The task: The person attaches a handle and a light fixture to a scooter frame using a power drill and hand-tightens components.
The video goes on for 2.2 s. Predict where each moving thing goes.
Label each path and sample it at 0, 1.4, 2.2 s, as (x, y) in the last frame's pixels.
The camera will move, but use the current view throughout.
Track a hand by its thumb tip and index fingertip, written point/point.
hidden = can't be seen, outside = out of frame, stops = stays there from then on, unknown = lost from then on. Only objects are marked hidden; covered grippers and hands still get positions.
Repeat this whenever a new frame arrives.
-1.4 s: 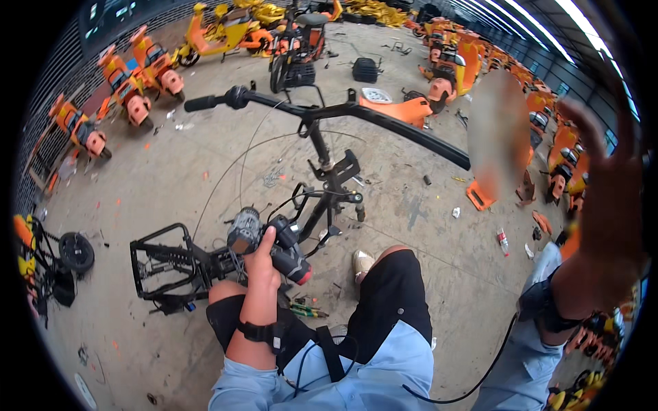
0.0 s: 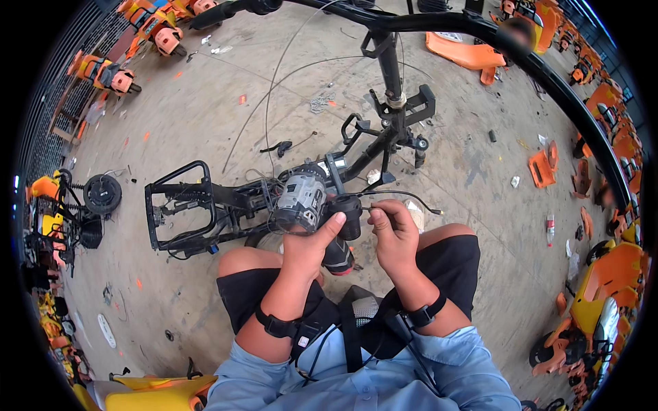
grey and black cordless drill: (317, 221) (328, 245) (323, 232)
black handle grip with cable: (345, 216) (338, 244) (341, 224)
small hex key: (368, 210) (368, 257) (364, 229)
left hand: (342, 215)/(327, 194) (310, 248)/(341, 204) (316, 222)/(338, 200)
right hand: (371, 213)/(372, 208) (376, 258)/(369, 248) (374, 223)/(364, 218)

